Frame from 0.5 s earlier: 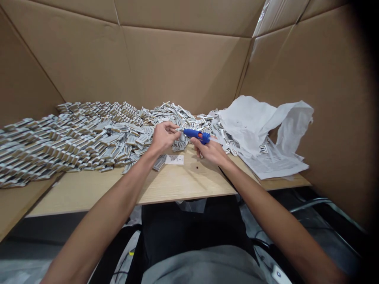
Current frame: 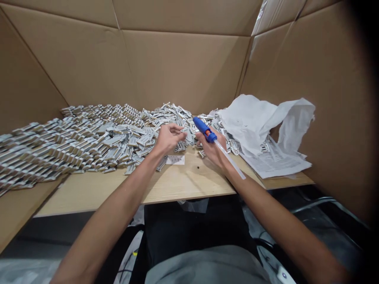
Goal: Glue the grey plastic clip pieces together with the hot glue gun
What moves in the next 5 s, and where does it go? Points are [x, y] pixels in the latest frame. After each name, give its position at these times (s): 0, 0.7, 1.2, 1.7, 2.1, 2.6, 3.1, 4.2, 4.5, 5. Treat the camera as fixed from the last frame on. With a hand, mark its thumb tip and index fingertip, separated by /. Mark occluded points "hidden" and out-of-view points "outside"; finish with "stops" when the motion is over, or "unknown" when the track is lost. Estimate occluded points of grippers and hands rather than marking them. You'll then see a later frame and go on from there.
blue hot glue gun: [204, 129] [213, 127] [213, 126] [214, 127] [212, 127] [197, 140] [195, 150] [197, 149] [196, 148] [207, 133]
grey plastic clip assembly: [184, 132] [191, 134] [121, 118] hidden hidden hidden hidden hidden hidden hidden
grey plastic clip assembly: hidden hidden [181, 144] [181, 144] [181, 144] [182, 142] [180, 141] [177, 140] [176, 139] [188, 140]
left hand: [188, 133]/[184, 130] [191, 139]/[191, 128] [147, 124]/[143, 119] [147, 126]/[139, 126] [158, 122]/[152, 120] [183, 150]/[177, 144] [184, 147]/[179, 143] [177, 140]/[176, 139] [176, 139]/[176, 139] [193, 147]/[189, 136]
right hand: [197, 133]/[200, 138] [198, 131]/[206, 133] [200, 130]/[203, 134] [200, 130]/[205, 134] [201, 131]/[204, 137] [195, 156]/[194, 148] [200, 168]/[193, 159] [203, 163]/[199, 158] [201, 161]/[198, 156] [193, 145]/[199, 145]

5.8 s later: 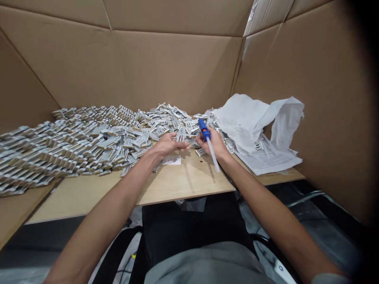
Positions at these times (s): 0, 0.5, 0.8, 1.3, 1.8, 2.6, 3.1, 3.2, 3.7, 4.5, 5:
blue hot glue gun: [204, 130] [204, 129] [201, 131] [201, 131] [203, 127] [197, 132] [197, 132] [197, 132] [192, 136] [215, 122] [208, 125]
grey plastic clip assembly: [181, 137] [186, 141] [187, 143] [188, 142] [179, 134] [178, 133] [178, 132] [178, 132] [176, 132] [176, 131] [185, 131]
left hand: [190, 144]/[180, 131] [190, 150]/[190, 138] [192, 152]/[193, 149] [193, 147]/[193, 147] [184, 138]/[182, 127] [185, 139]/[184, 129] [185, 139]/[184, 129] [185, 139]/[184, 128] [183, 139]/[181, 130] [178, 129]/[175, 133] [185, 129]/[179, 130]
right hand: [196, 139]/[200, 137] [194, 139]/[198, 139] [195, 141]/[197, 139] [193, 141]/[197, 138] [197, 128]/[192, 137] [192, 133]/[197, 147] [191, 133]/[192, 145] [191, 133]/[191, 145] [184, 139]/[192, 147] [207, 119]/[207, 132] [194, 133]/[196, 129]

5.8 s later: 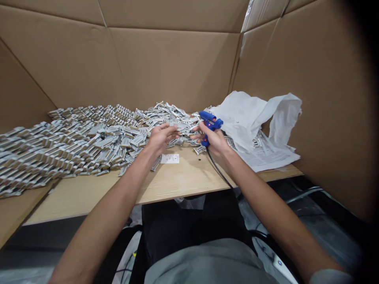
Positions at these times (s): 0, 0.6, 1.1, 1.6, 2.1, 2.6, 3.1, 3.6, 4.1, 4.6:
blue hot glue gun: [211, 122] [202, 124] [198, 127] [197, 128] [196, 129] [195, 129] [189, 134] [199, 126] stops
grey plastic clip assembly: [179, 129] [175, 128] [175, 128] [175, 128] [176, 129] [175, 129] [174, 130] [176, 131] [128, 114] [112, 113]
left hand: [179, 127]/[176, 127] [179, 129]/[171, 134] [179, 131]/[174, 135] [179, 131]/[174, 134] [179, 132]/[176, 134] [179, 132]/[175, 134] [177, 134]/[174, 135] [180, 133]/[174, 138] [134, 116]/[133, 118] [113, 117]/[112, 116]
right hand: [199, 122]/[200, 126] [198, 122]/[196, 136] [193, 127]/[194, 140] [191, 128]/[193, 140] [190, 130]/[195, 146] [189, 132]/[197, 148] [182, 138]/[191, 147] [192, 130]/[200, 136] [195, 126]/[201, 135] [193, 126]/[200, 135]

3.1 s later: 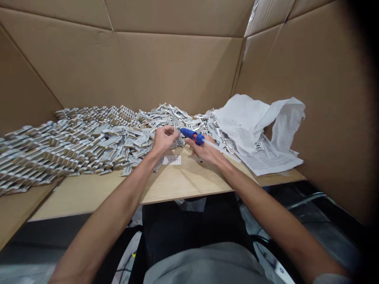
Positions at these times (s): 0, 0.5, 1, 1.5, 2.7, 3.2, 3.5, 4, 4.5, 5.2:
blue hot glue gun: [192, 136] [202, 128] [205, 127] [203, 127] [212, 124] [227, 120] [214, 124] [218, 123] [215, 124] [215, 124]
grey plastic clip assembly: [177, 132] [179, 133] [133, 115] [117, 113] [196, 120] [188, 128] [187, 124] [182, 122] [188, 127] [185, 128]
left hand: [180, 135]/[177, 136] [183, 134]/[177, 139] [138, 117]/[137, 119] [118, 117]/[118, 116] [198, 121]/[194, 114] [187, 130]/[184, 125] [185, 124]/[180, 120] [182, 122]/[176, 120] [186, 126]/[181, 124] [184, 127]/[180, 127]
right hand: [185, 139]/[193, 148] [195, 132]/[203, 137] [198, 128]/[204, 137] [196, 128]/[203, 137] [204, 121]/[198, 129] [212, 119]/[218, 124] [201, 129]/[204, 130] [210, 127]/[212, 127] [203, 128]/[206, 128] [204, 128]/[207, 127]

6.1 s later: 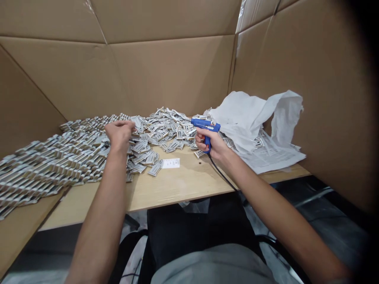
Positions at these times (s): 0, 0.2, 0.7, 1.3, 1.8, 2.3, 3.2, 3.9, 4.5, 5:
blue hot glue gun: [206, 126] [206, 127] [207, 126] [203, 130] [175, 172] [190, 151] [187, 133] [192, 131] [189, 132] [188, 134]
grey plastic clip assembly: hidden hidden hidden [173, 144] [156, 131] [154, 133] [170, 137] [172, 137] [178, 142] [179, 142]
left hand: [135, 125]/[133, 124] [135, 128]/[132, 128] [150, 130]/[151, 132] [175, 149]/[167, 149] [158, 125]/[155, 126] [160, 127]/[158, 131] [180, 141]/[176, 139] [180, 138]/[178, 139] [185, 150]/[186, 143] [184, 150]/[186, 141]
right hand: [196, 129]/[202, 137] [196, 130]/[203, 137] [197, 132]/[203, 137] [191, 141]/[197, 143] [180, 188]/[182, 181] [187, 158]/[189, 160] [178, 139]/[180, 141] [182, 135]/[184, 136] [181, 137]/[186, 139] [182, 139]/[185, 141]

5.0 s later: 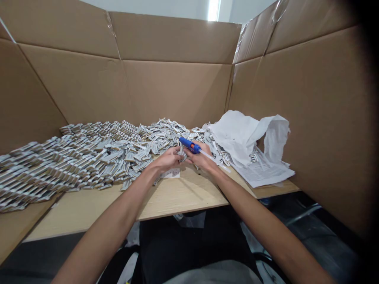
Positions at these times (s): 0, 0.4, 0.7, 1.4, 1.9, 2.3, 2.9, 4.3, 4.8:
grey plastic clip assembly: [182, 152] [182, 152] [182, 152] [171, 147] [173, 144] [171, 142] stops
left hand: [186, 160]/[188, 151] [185, 160]/[188, 150] [187, 158]/[187, 150] [175, 142]/[175, 145] [173, 142]/[169, 144] [178, 144]/[176, 143] [180, 147]/[178, 145] [178, 148]/[177, 144] [179, 146]/[174, 142]
right hand: [184, 149]/[187, 151] [185, 150]/[188, 151] [186, 150]/[191, 149] [186, 143]/[192, 149] [185, 145]/[189, 153] [184, 146]/[189, 154] [184, 145]/[191, 155] [183, 146]/[193, 157] [178, 150]/[184, 156]

